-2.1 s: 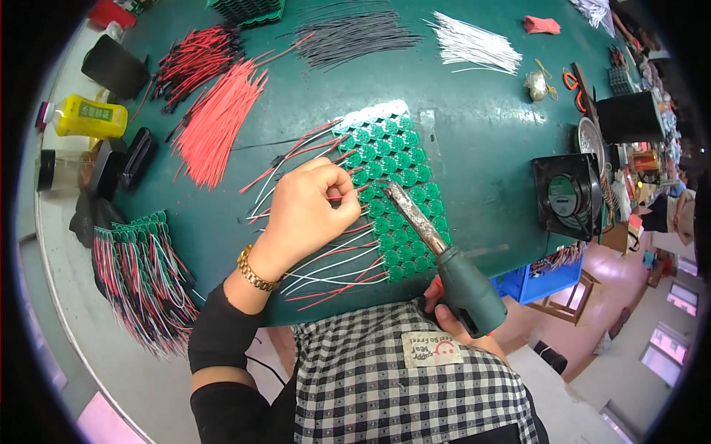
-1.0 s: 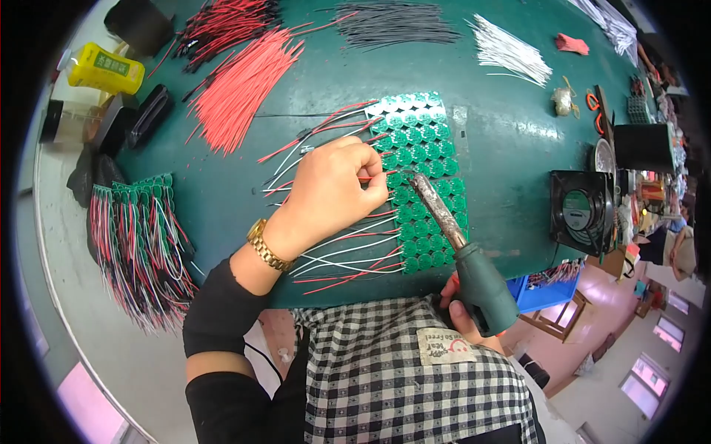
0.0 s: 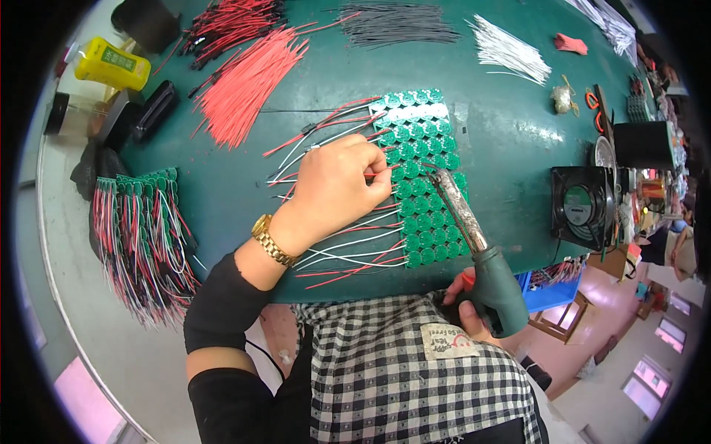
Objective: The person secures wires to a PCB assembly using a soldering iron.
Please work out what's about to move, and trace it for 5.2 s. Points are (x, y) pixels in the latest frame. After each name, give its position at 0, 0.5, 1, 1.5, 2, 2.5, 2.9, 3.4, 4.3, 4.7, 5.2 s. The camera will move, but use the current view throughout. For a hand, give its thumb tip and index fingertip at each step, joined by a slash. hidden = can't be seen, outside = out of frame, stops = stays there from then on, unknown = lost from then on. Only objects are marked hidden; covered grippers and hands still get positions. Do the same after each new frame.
green soldering iron gun: (488, 263) (489, 247) (462, 244) (462, 253) (482, 255) (465, 265) (458, 261) (465, 264) (464, 268) (457, 269) (470, 269)
red and black connector wire: (374, 174) (370, 162) (319, 182) hidden hidden hidden hidden hidden hidden hidden hidden
red and black connector wire: hidden hidden hidden (358, 148) (363, 178) (372, 183) (374, 183) (374, 182) (367, 190) stops
left hand: (382, 173)/(373, 170) (373, 154)/(367, 150) (215, 53)/(213, 53) (357, 162)/(357, 157) (379, 179)/(375, 179) (391, 185)/(384, 185) (388, 182)/(381, 182) (390, 183)/(381, 185) (389, 189)/(389, 187) stops
right hand: (459, 302)/(458, 282) (469, 298)/(471, 260) (447, 288)/(453, 261) (444, 294)/(448, 277) (453, 296)/(460, 269) (442, 306)/(443, 285) (436, 301)/(436, 288) (440, 301)/(440, 290) (441, 306)/(442, 291) (435, 307)/(435, 294) (449, 310)/(446, 284)

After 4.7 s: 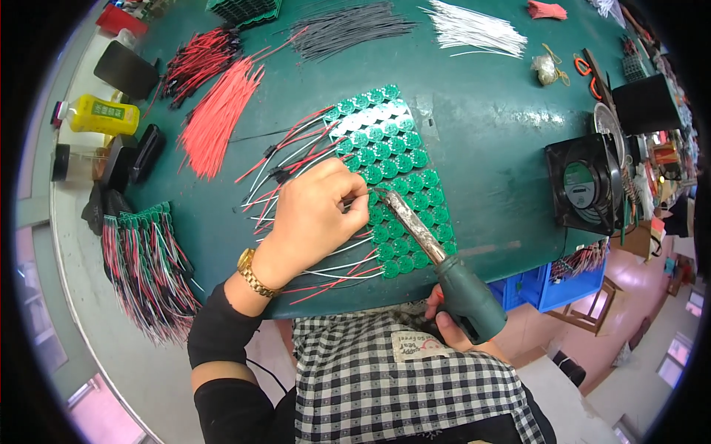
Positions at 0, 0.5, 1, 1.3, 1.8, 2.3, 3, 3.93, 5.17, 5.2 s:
green soldering iron gun: (452, 272) (461, 271) (465, 264) (453, 257) (405, 250) (401, 256) (449, 276) (455, 288) stops
red and black connector wire: (350, 200) (352, 199) (356, 195) (303, 209) hidden hidden hidden hidden hidden hidden
left hand: (358, 196)/(356, 195) (360, 196)/(357, 196) (350, 186)/(347, 181) (207, 90)/(202, 94) (197, 96)/(194, 90) (240, 134)/(236, 121) (346, 213)/(344, 213) (355, 221)/(349, 223) stops
right hand: (431, 314)/(430, 300) (439, 318)/(437, 290) (444, 310)/(442, 282) (437, 307)/(437, 275) (402, 289)/(405, 267) (400, 300)/(405, 275) (429, 313)/(426, 298) (434, 329)/(431, 305) (442, 324)/(442, 297) (442, 323)/(440, 297)

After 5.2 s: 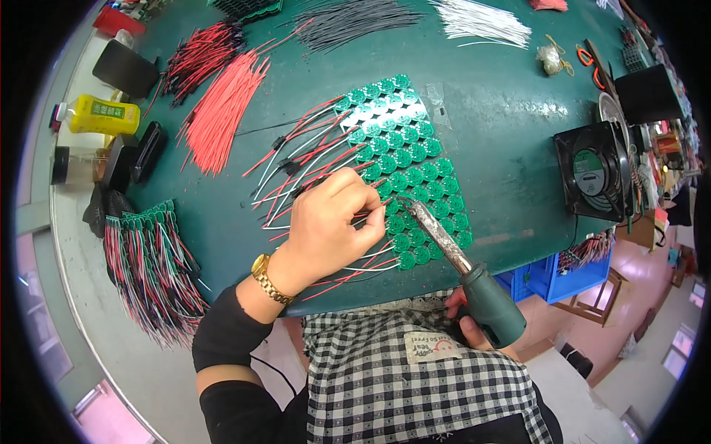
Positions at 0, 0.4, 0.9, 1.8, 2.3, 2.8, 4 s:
green soldering iron gun: (477, 280) (473, 280) (490, 268) (466, 262) (478, 263) (459, 263) (488, 263)
red and black connector wire: (364, 214) (362, 213) (364, 213) (386, 194) stops
left hand: (374, 208)/(368, 208) (372, 208)/(368, 208) (373, 210)/(367, 210) (377, 209)/(383, 186) (373, 208)/(382, 188) (373, 208)/(382, 186) (372, 206)/(377, 190)
right hand: (458, 314)/(457, 287) (451, 317)/(452, 291) (470, 317)/(465, 274) (452, 307)/(448, 298) (462, 312)/(458, 276) (445, 314)/(443, 296) (468, 314)/(464, 272)

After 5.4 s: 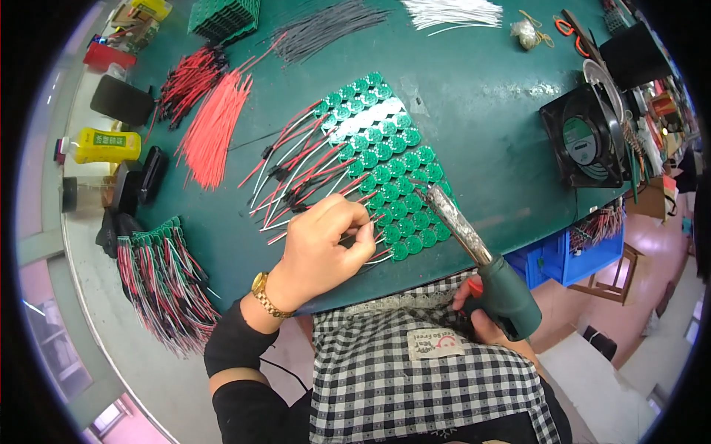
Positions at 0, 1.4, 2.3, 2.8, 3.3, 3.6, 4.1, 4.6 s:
green soldering iron gun: (494, 273) (491, 284) (488, 284) (506, 282) (514, 240) (501, 236) (500, 244) (493, 238)
red and black connector wire: (353, 233) (367, 226) (366, 226) (370, 222) (378, 214) (317, 230) stops
left hand: (365, 226)/(361, 224) (371, 220)/(365, 218) (368, 219)/(363, 219) (369, 218)/(364, 217) (361, 210)/(355, 206) (207, 86)/(202, 86) (201, 88)/(196, 85) (182, 85)/(178, 86)
right hand: (471, 318)/(467, 283) (469, 326)/(469, 293) (470, 323)/(467, 293) (476, 322)/(482, 279) (495, 294)/(492, 249) (487, 294)/(483, 247) (486, 294)/(481, 252) (482, 290)/(477, 249)

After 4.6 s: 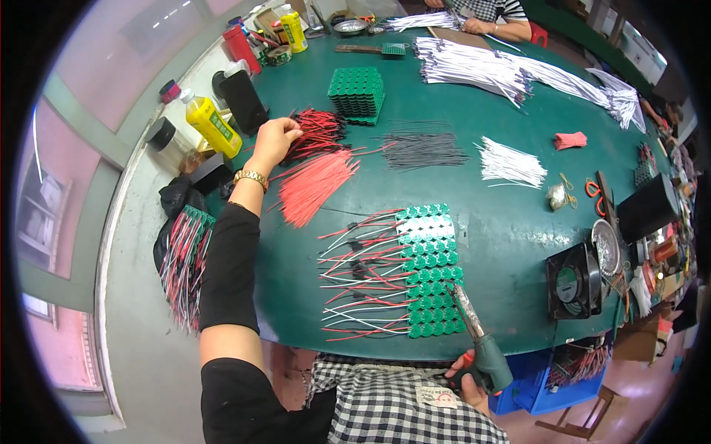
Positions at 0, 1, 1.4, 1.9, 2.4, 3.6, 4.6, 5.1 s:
green soldering iron gun: (483, 345) (481, 346) (470, 380) (463, 382) (490, 381) (466, 383) (510, 360) (506, 361)
red and black connector wire: (295, 131) (408, 315) (400, 314) (400, 313) (399, 312) (408, 314) (361, 323) (361, 323)
left hand: (301, 132)/(296, 130) (406, 319)/(404, 317) (402, 316)/(399, 314) (402, 314)/(399, 313) (401, 314)/(398, 313) (409, 315)/(408, 313) (396, 230)/(388, 223) (334, 141)/(335, 134)
right hand: (464, 379)/(468, 352) (459, 377)/(463, 354) (449, 404)/(451, 382) (444, 407)/(442, 393) (462, 406)/(464, 381) (447, 409)/(448, 386) (482, 390)/(493, 364) (479, 390)/(488, 363)

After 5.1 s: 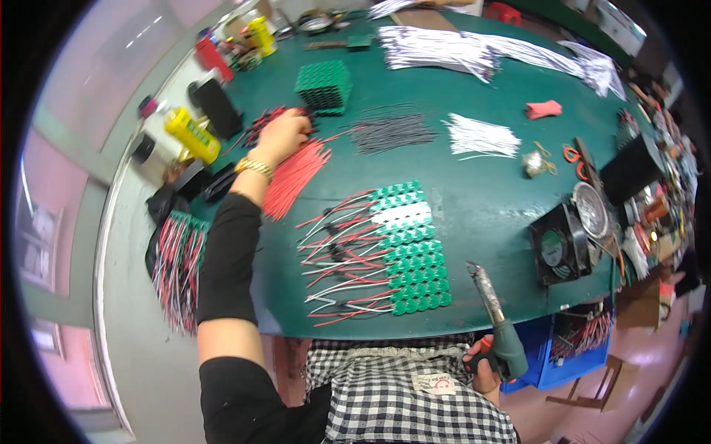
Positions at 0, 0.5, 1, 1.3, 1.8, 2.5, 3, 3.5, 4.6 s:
green soldering iron gun: (502, 330) (491, 332) (499, 344) (500, 342) (499, 341) (486, 347) (473, 368) stops
red and black connector wire: hidden (277, 102) (398, 304) (342, 239) (388, 255) (384, 310) (381, 315) (377, 317) (379, 320)
left hand: (302, 138)/(303, 131) (288, 108)/(283, 115) (390, 304)/(389, 300) (346, 248)/(341, 250) (377, 259)/(384, 253) (385, 313)/(382, 312) stops
right hand: (481, 363)/(485, 336) (471, 362)/(471, 344) (476, 374)/(475, 350) (476, 372)/(472, 351) (475, 370)/(473, 350) (464, 375)/(463, 357) (457, 394)/(453, 378) (455, 396)/(454, 376) (455, 398)/(458, 373)

